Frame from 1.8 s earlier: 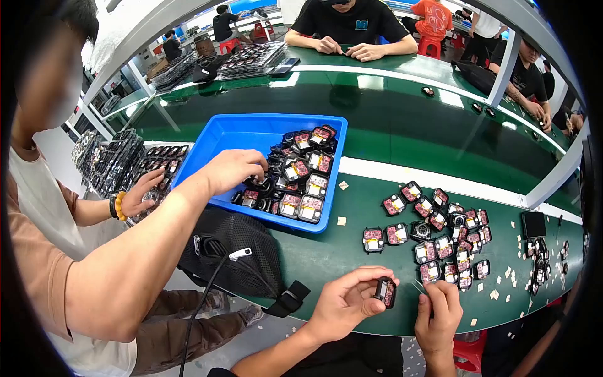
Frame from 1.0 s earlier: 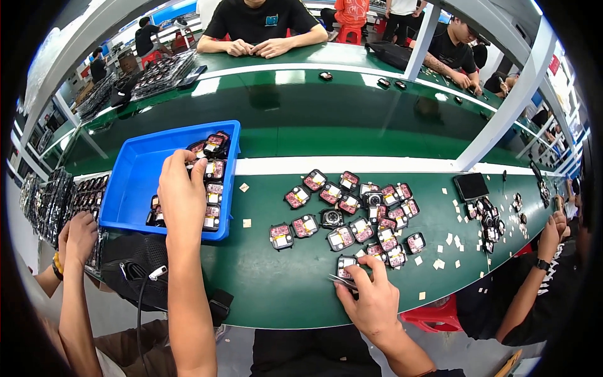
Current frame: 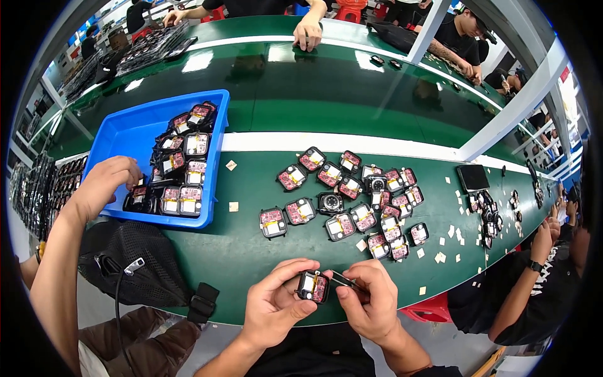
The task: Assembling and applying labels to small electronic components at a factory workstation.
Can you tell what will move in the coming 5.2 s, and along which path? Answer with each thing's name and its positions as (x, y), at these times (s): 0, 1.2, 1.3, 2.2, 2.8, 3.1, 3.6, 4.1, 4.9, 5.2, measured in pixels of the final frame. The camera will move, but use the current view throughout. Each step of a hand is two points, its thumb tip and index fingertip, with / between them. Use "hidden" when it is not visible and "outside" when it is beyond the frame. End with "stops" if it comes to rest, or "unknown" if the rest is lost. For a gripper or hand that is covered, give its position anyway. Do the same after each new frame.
metal tweezers: (343, 280) (333, 279) (331, 279) (331, 278) (326, 278) (335, 271) (329, 253) (330, 271) (358, 290) (335, 283)
open black smartwatch case: (313, 287) (314, 286) (314, 286) (317, 288) (313, 286) (293, 284) (206, 160) (187, 145) (192, 149) (192, 149)
open black smartwatch case: (339, 226) (339, 226) (339, 226) (339, 226) (339, 226) (339, 226) (336, 235) (332, 259) (325, 292) (305, 287)
left hand: (316, 307)/(313, 263) (314, 306)/(307, 261) (314, 305)/(308, 261) (322, 307)/(313, 263) (320, 306)/(310, 262) (300, 308)/(286, 258) (219, 170)/(204, 147) (190, 146)/(176, 130) (325, 300)/(328, 288) (303, 307)/(297, 262)
right hand: (330, 293)/(346, 272) (338, 282)/(344, 270) (338, 283)/(343, 273) (340, 286)/(341, 275) (339, 285)/(335, 276) (334, 279)/(337, 264) (323, 268)/(336, 248) (323, 275)/(337, 262) (329, 309)/(334, 281) (328, 289)/(334, 274)

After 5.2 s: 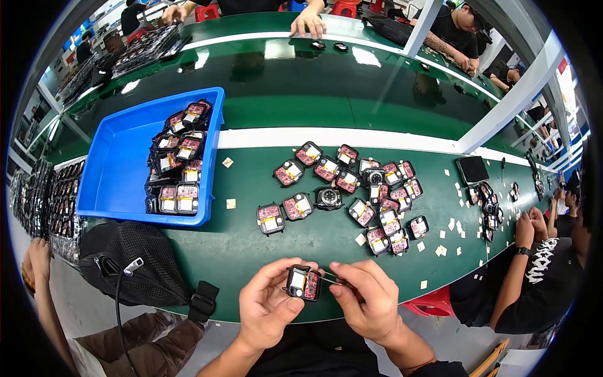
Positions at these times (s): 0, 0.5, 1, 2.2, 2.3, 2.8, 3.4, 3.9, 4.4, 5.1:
metal tweezers: (334, 279) (329, 277) (324, 274) (327, 276) (327, 276) (324, 277) (325, 276) (325, 276) (284, 250) (295, 268)
open black smartwatch case: (303, 284) (311, 288) (309, 286) (313, 285) (312, 286) (312, 285) (313, 285) (304, 283) (234, 217) (195, 144)
open black smartwatch case: (270, 219) (270, 219) (270, 219) (270, 219) (270, 219) (270, 219) (270, 219) (270, 219) (271, 219) (296, 254)
left hand: (303, 303)/(295, 258) (312, 308)/(306, 264) (316, 308)/(303, 265) (315, 306)/(306, 263) (314, 305)/(305, 264) (313, 302)/(304, 263) (314, 302)/(307, 262) (309, 303)/(298, 262) (245, 243)/(211, 187) (195, 157)/(183, 139)
right hand: (327, 285)/(334, 270) (331, 283)/(336, 271) (339, 281)/(340, 273) (334, 282)/(337, 273) (335, 281)/(337, 274) (336, 283)/(336, 276) (338, 281)/(339, 274) (331, 281)/(335, 272) (284, 268)/(285, 232) (293, 271)/(307, 260)

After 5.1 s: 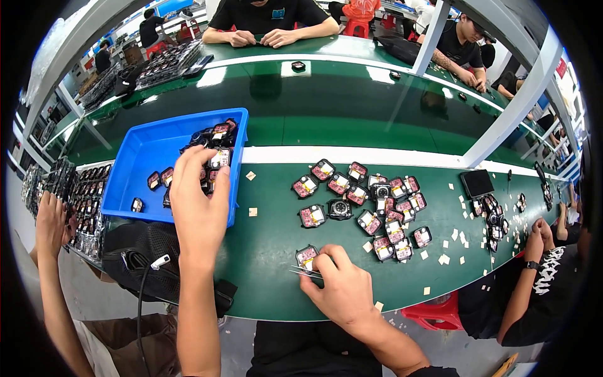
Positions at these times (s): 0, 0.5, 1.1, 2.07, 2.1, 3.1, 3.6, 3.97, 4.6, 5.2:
metal tweezers: (306, 272) (327, 319) (333, 279) (331, 277) (331, 277) (345, 271) (314, 248) (316, 260) (350, 307) (335, 278)
open black smartwatch case: (307, 258) (300, 298) (307, 277) (314, 282) (314, 282) (310, 280) (203, 180) (188, 178) (196, 184) (196, 184)
open black smartwatch case: (312, 216) (312, 216) (312, 216) (312, 216) (312, 216) (312, 216) (310, 219) (317, 244) (318, 280) (307, 277)
left hand: (220, 170)/(210, 153) (295, 278)/(317, 288) (296, 290)/(298, 256) (313, 299)/(308, 263) (313, 299)/(308, 263) (311, 299)/(299, 264) (216, 187)/(199, 168) (192, 179)/(183, 171) (307, 281)/(313, 258) (309, 295)/(302, 257)
right hand: (304, 275)/(317, 265) (315, 303)/(318, 294) (334, 286)/(336, 272) (341, 284)/(341, 275) (340, 284)/(340, 275) (341, 276)/(344, 266) (310, 260)/(319, 230) (311, 265)/(326, 249) (320, 302)/(339, 280) (331, 286)/(339, 266)

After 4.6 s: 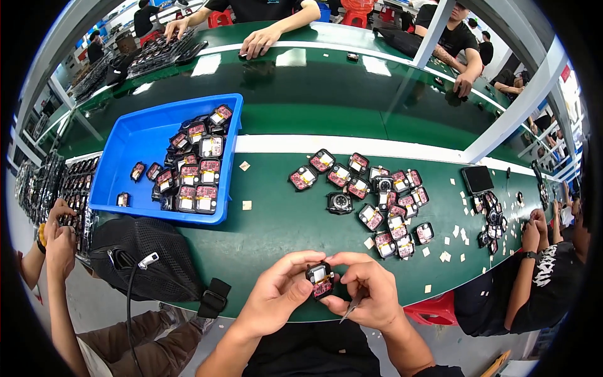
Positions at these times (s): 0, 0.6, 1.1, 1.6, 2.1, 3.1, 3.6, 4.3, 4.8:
metal tweezers: (352, 306) (337, 276) (330, 272) (329, 271) (329, 273) (359, 238) (349, 258) (344, 279) (325, 273)
open black smartwatch case: (320, 279) (308, 275) (313, 279) (314, 279) (314, 279) (226, 194) (179, 157) hidden hidden
open black smartwatch case: (371, 218) (371, 218) (371, 218) (371, 218) (371, 218) (368, 222) (347, 245) (310, 280) (314, 282)
left hand: (309, 280)/(314, 255) (312, 295)/(302, 254) (321, 300)/(311, 259) (322, 301)/(313, 260) (322, 301)/(311, 259) (249, 208)/(219, 173) (193, 157)/(179, 150) (314, 299)/(308, 256) (320, 302)/(312, 259)
right hand: (321, 301)/(342, 279) (332, 284)/(342, 264) (342, 275)/(340, 266) (338, 278)/(338, 269) (338, 281)/(338, 271) (357, 251)/(368, 235) (348, 259)/(357, 247) (324, 289)/(344, 269) (337, 280)/(338, 270)

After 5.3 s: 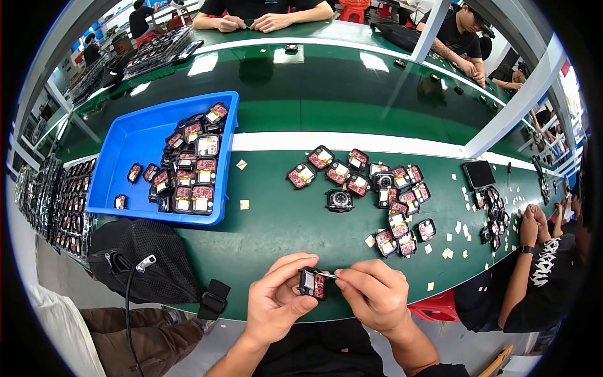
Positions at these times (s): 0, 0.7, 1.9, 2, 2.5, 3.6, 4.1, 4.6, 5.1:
metal tweezers: (328, 275) (328, 275) (368, 268) (367, 270) (353, 317) (336, 278) stops
open black smartwatch case: (313, 283) (315, 284) (179, 157) (179, 155) (186, 152) stops
open black smartwatch case: (386, 243) (386, 243) (372, 257) (369, 259) (334, 302) (322, 284) stops
left hand: (319, 303)/(312, 258) (322, 302)/(316, 258) (193, 150)/(179, 145) (189, 150)/(174, 143) (314, 283)/(336, 271) (320, 303)/(310, 263) (324, 305)/(311, 266) stops
right hand: (339, 280)/(341, 273) (339, 280)/(341, 274) (367, 275)/(376, 265) (367, 274)/(376, 265) (340, 306)/(355, 297) (343, 285)/(348, 278) stops

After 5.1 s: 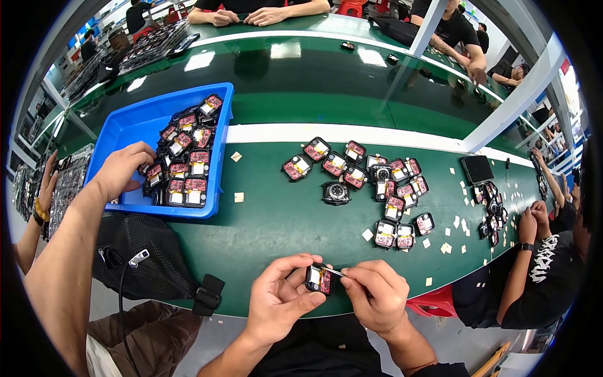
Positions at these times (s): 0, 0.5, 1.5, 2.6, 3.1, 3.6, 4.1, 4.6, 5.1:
metal tweezers: (334, 271) (329, 272) (371, 258) (344, 288) (334, 276) (333, 277) (335, 275) (336, 276) (357, 271)
open black smartwatch case: (319, 279) (317, 280) (189, 165) (181, 170) stops
open black smartwatch case: (385, 234) (385, 234) (375, 244) (318, 284) (322, 286) stops
left hand: (322, 299)/(309, 260) (321, 299)/(308, 260) (199, 172)/(179, 163) (327, 308)/(319, 262) (328, 309)/(321, 261) (332, 308)/(324, 261) (332, 304)/(323, 258) (332, 306)/(324, 259) (329, 309)/(323, 263)
right hand: (342, 279)/(347, 271) (339, 279)/(342, 273) (363, 270)/(378, 250) (332, 298)/(347, 281) (344, 282)/(347, 274) (342, 282)/(345, 275) (346, 281)/(348, 274) (345, 283)/(348, 274) (360, 278)/(364, 267)

